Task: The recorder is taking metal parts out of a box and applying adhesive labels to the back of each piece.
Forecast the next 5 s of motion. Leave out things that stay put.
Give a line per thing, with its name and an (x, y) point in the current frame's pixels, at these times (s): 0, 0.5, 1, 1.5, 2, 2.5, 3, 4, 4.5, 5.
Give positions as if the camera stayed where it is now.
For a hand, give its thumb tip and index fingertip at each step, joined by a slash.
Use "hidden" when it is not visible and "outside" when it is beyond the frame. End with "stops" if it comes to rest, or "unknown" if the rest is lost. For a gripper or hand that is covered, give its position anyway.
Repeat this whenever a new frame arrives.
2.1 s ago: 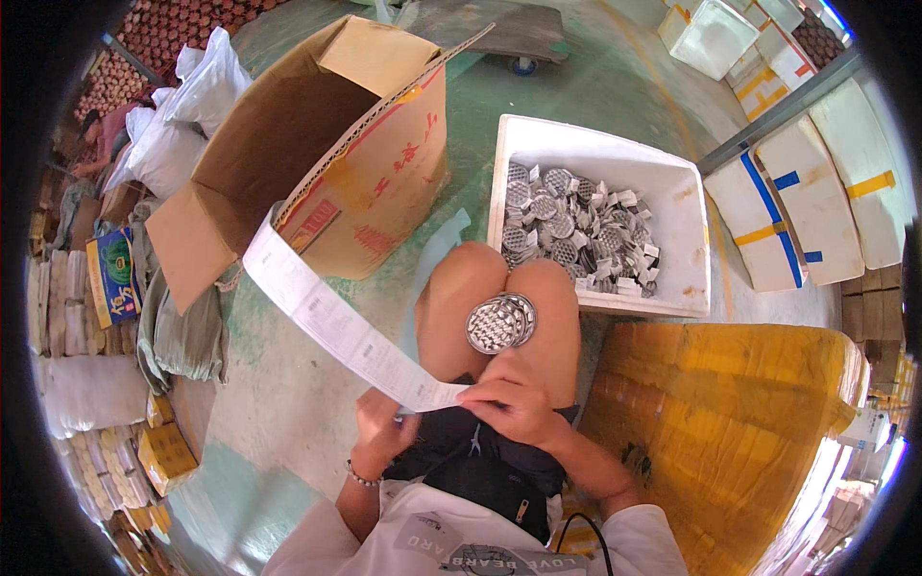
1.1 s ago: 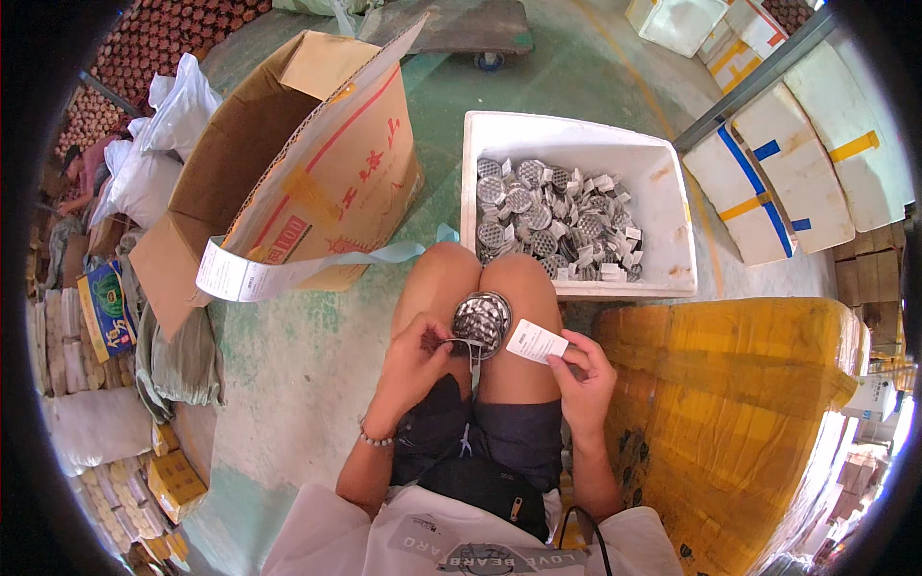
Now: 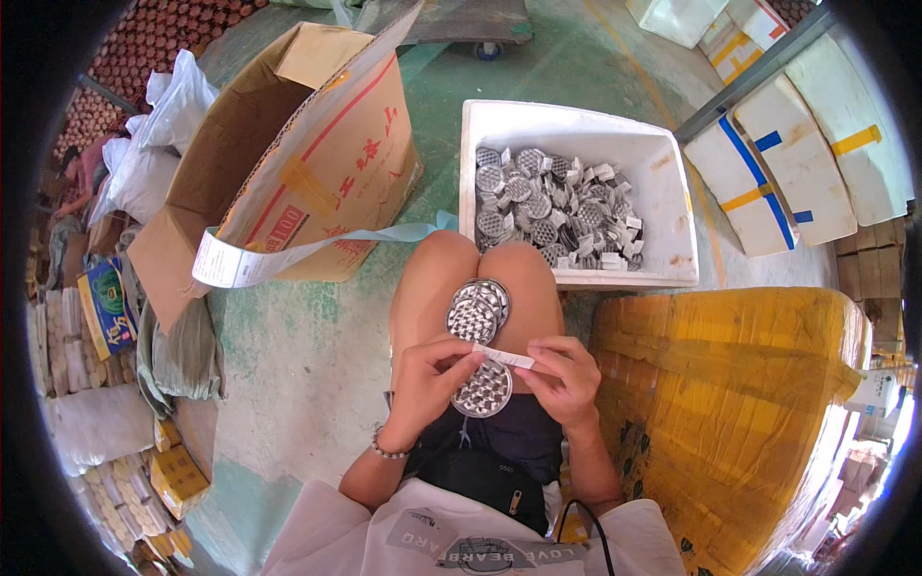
round embossed metal disc: (481, 387) (488, 404) (498, 396) (493, 401) (493, 409) (495, 416) (490, 407) (488, 418) (532, 286) (551, 240)
white adhesive label: (503, 356) (513, 366) (505, 365) (508, 375) (516, 375) (509, 371) (495, 371) (485, 390) (556, 263) (565, 230)
left hand: (477, 355)/(479, 345) (487, 371)/(491, 362) (492, 373)/(491, 353) (481, 374)/(489, 352) (485, 376)/(491, 367) (486, 385)/(493, 376) (482, 375)/(481, 360) (484, 385)/(490, 370) (400, 320)/(392, 302) (364, 267)/(357, 260)
right hand: (518, 363)/(531, 344) (519, 358)/(510, 343) (521, 363)/(533, 362) (521, 366)/(528, 361) (525, 365)/(522, 353) (511, 360)/(500, 351) (495, 382)/(498, 359) (507, 399)/(496, 383) (567, 264)/(568, 256) (572, 236)/(574, 231)

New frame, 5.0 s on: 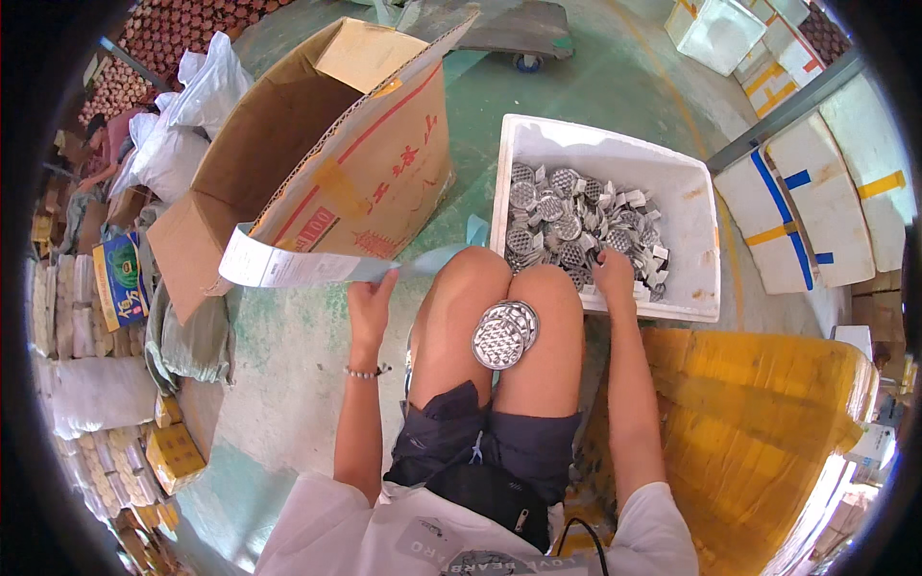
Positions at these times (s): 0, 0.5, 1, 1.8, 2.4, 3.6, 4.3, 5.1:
long strip of white labels on blue backing: (295, 268) (330, 336) (332, 356) (352, 351) (296, 286) stops
round embossed metal disc: (497, 343) (497, 343) (497, 343) (497, 343) (497, 343) (498, 412) (499, 422) (505, 442)
white adhesive label: hidden (393, 383) (402, 408) (403, 425) (514, 379) (521, 379) (519, 389) (528, 408)
left hand: (391, 275)/(384, 266) (433, 418)/(428, 388) (433, 447)/(438, 426) (424, 462)/(431, 450) (381, 401)/(364, 397) (501, 391)/(504, 368) (498, 392)/(500, 385) (504, 417)/(513, 405)
right hand: (599, 261)/(602, 257) (448, 411)/(428, 395) (443, 452)/(430, 430) (432, 455)/(426, 442) (534, 403)/(537, 389) (535, 388)/(552, 381) (532, 395)/(551, 388) (527, 399)/(515, 397)

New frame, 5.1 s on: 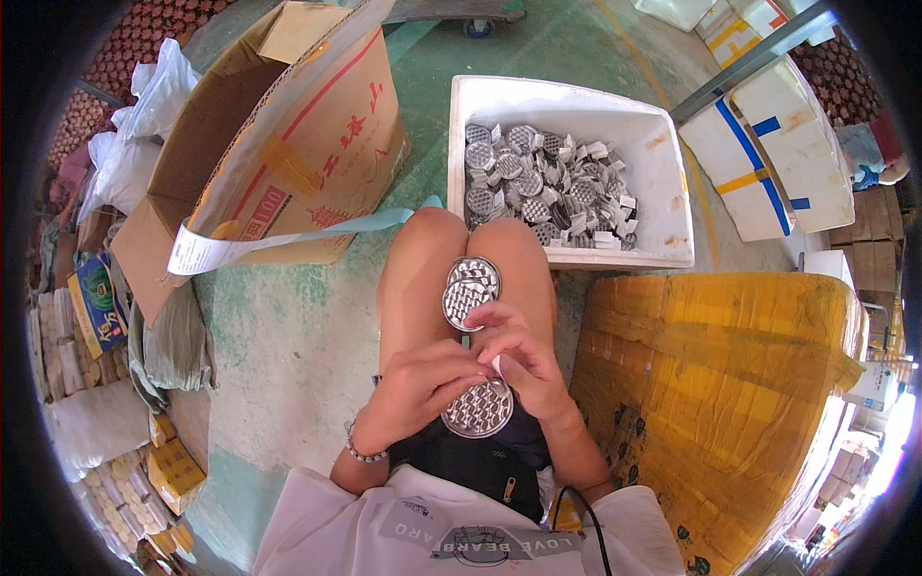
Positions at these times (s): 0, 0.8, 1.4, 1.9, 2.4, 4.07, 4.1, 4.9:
long strip of white labels on blue backing: (230, 252) (230, 252) (230, 252) (230, 252) (230, 252) (230, 252) (230, 252) (250, 308)
round embossed metal disc: (477, 405) (469, 383) (478, 398) (478, 400) (475, 385) (556, 218) (550, 224) hidden
white adhesive label: (497, 366) (506, 358) (498, 368) (495, 370) (469, 380) hidden hidden hidden
left hand: (474, 378)/(481, 364) (460, 359)/(464, 343) (464, 372)/(479, 353) (469, 371)/(472, 356) (457, 376)/(467, 340) (304, 274)/(292, 265) (304, 268)/(289, 258) (363, 373)/(358, 351)
right hand: (495, 356)/(482, 355) (499, 373)/(538, 333) (495, 370)/(512, 348) (486, 376)/(494, 360) (483, 391)/(480, 381) (573, 201)/(579, 198) (570, 206)/(574, 202) (363, 370)/(321, 348)

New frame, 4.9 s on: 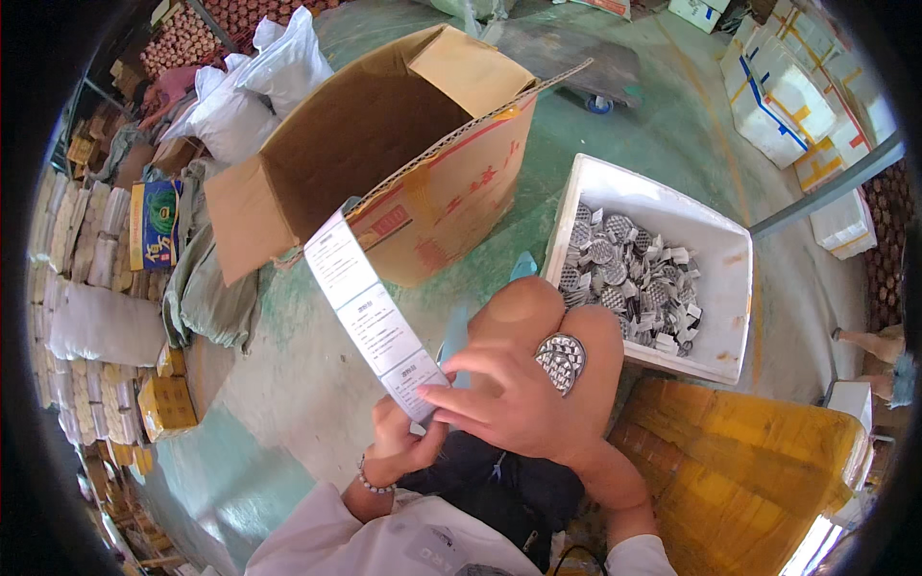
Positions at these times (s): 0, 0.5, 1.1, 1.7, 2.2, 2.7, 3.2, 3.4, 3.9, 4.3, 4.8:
long strip of white labels on blue backing: (372, 320) (375, 345) (365, 318) (357, 249) stops
round embossed metal disc: (555, 372) (555, 372) (555, 372) (551, 369) (542, 411) (552, 438) (546, 444) (544, 450) (545, 453) (543, 453) (543, 460)
white adhesive label: (416, 386) (425, 420) (473, 431) (602, 391) (581, 393) (571, 406) (576, 415) (583, 418) (581, 435) (565, 430) (576, 438)
left hand: (438, 407)/(443, 387) (444, 461)/(447, 443) (425, 418)/(435, 405) (545, 368)/(543, 344) (535, 383)/(541, 374) (550, 411)/(560, 403) (549, 415)/(558, 410) (545, 419)/(560, 412) (543, 423)/(561, 414) (536, 423)/(550, 411) (537, 430)/(553, 424)
right hand: (454, 408)/(432, 380) (460, 453)/(447, 434) (508, 446)/(510, 431) (606, 406)/(623, 392) (589, 403)/(610, 386) (577, 415)/(599, 402) (583, 409)/(603, 388) (582, 399)/(612, 370) (586, 428)/(616, 415) (572, 430)/(585, 427) (577, 428)/(586, 418)

